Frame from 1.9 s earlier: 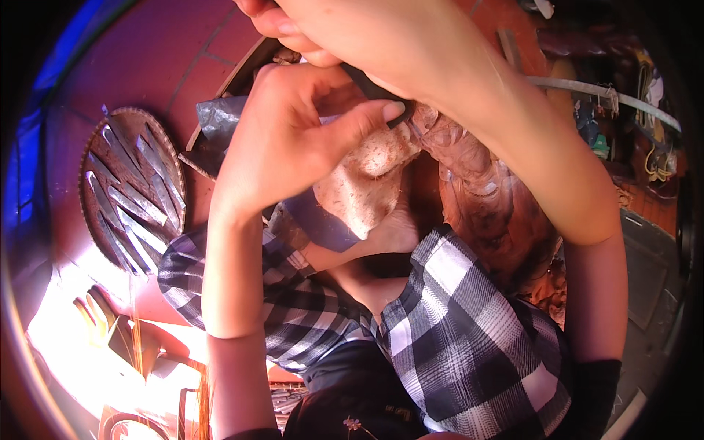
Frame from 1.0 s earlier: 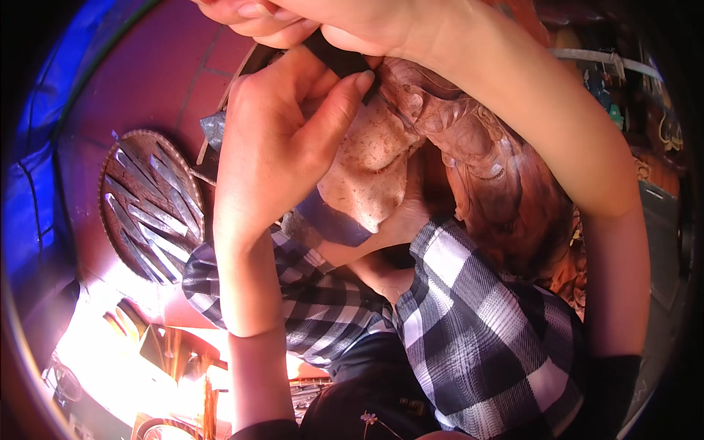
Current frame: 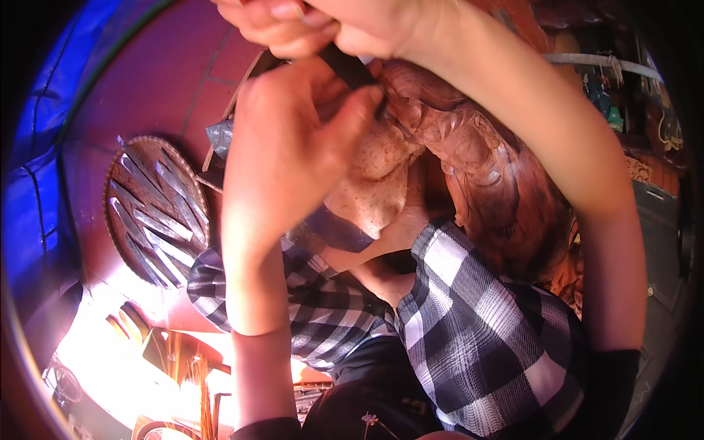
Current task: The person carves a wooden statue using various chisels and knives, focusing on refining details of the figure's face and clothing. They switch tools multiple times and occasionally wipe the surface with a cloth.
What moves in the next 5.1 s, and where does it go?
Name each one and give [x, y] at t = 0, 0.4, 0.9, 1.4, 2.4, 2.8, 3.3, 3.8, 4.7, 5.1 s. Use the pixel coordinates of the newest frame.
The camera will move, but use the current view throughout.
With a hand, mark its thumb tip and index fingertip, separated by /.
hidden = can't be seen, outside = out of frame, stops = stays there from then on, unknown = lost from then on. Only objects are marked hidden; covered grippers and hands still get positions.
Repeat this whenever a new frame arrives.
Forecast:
dark flat steel carving blade: [333, 55] [315, 77] [305, 84] [294, 86] [296, 78] [265, 47] [276, 36] outside [122, 253] [125, 256]
left hand: [371, 99]/[350, 104] [372, 100]/[341, 114] [378, 113]/[363, 108] [377, 101]/[373, 87] [380, 98]/[363, 113] [356, 70]/[347, 77] [386, 75]/[379, 72] [378, 53]/[358, 56] [142, 256]/[138, 261] [187, 244]/[182, 252]
right hand: outside/[231, 13] outside/[220, 40] [176, 20]/[232, 55] [182, 50]/[239, 74] [181, 37]/[238, 58] [136, 29]/[185, 52] [222, 21]/[249, 39] outside [377, 66]/[344, 58] [380, 61]/[355, 53]

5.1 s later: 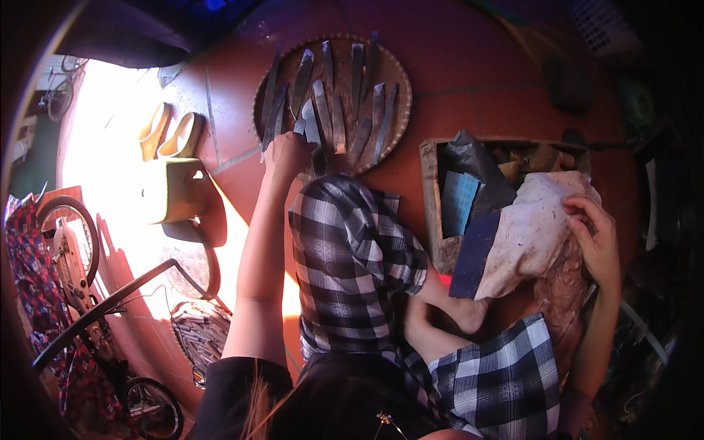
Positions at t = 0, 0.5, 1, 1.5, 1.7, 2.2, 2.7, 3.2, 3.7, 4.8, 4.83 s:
wide steel scraper blade with curved tip: [312, 134] [312, 134] [304, 113] [625, 176] [621, 176] [606, 188] [601, 195] [600, 196] [594, 190] [614, 206] [609, 205]
left hand: [311, 147]/[297, 147] [303, 158]/[288, 153] [305, 151]/[295, 149] [600, 217]/[578, 198] [595, 233]/[579, 219] [591, 240]/[588, 225] [590, 237]/[586, 219] [590, 231]/[587, 218] [591, 229]/[583, 219] [580, 242]/[584, 227] [580, 242]/[584, 228]
right hand: [573, 220]/[569, 204] [573, 224]/[569, 210] [605, 216]/[602, 203] [647, 144]/[619, 131] [634, 145]/[615, 137] [612, 153]/[600, 160] [607, 149]/[596, 157] [605, 154]/[597, 163] [603, 151]/[594, 157] [615, 155]/[606, 161] [613, 156]/[604, 163]

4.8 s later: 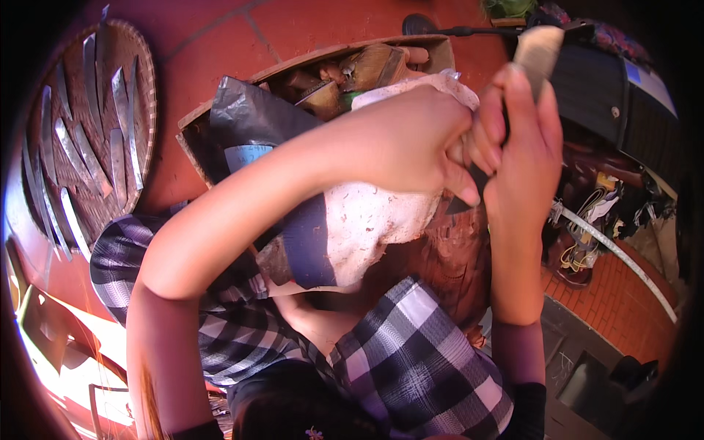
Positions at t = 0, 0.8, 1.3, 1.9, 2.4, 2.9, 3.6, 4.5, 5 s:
wide steel scraper blade with curved tip: [506, 121] [568, 221] [555, 212] [565, 190] [563, 192] [562, 187] [568, 171] [556, 203] [553, 222]
left hand: [463, 177]/[464, 152] [459, 273]/[470, 218] [469, 266]/[478, 199] [474, 267]/[488, 192] [483, 270]/[489, 187] [482, 277]/[490, 194] [485, 273]/[491, 191] [476, 274]/[494, 203] [474, 273]/[489, 207]
right hand: [518, 57]/[498, 66] [519, 183]/[521, 163] [488, 187]/[480, 187] [496, 173]/[490, 177] [492, 171]/[483, 173] [487, 170]/[479, 170] [493, 159]/[486, 166] [491, 182]/[487, 188] [495, 184]/[484, 179]

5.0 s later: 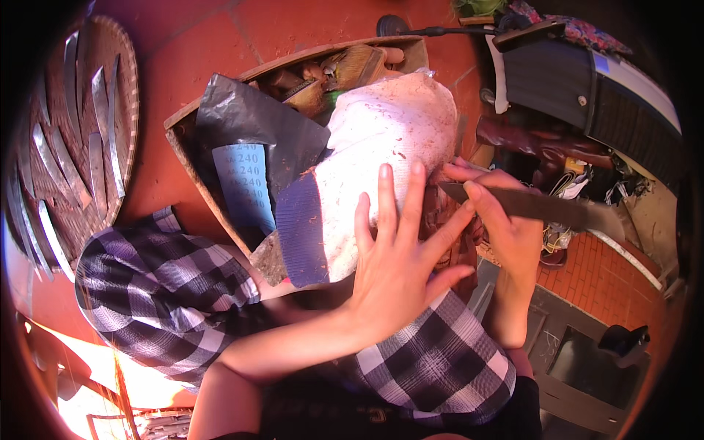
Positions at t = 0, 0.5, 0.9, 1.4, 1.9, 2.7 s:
wide steel scraper blade with curved tip: [532, 206] [538, 194] [535, 175] [536, 175] [537, 147] [533, 127]
left hand: [461, 260]/[471, 197] [460, 256]/[471, 192] [465, 252]/[475, 185] [467, 333]/[499, 296] [513, 269]/[548, 213] [526, 258]/[552, 177]
right hand: [476, 176]/[465, 172] [472, 175]/[464, 174] [476, 171]/[468, 172] [523, 171]/[508, 150] [479, 170]/[472, 162] [486, 151]/[471, 141]

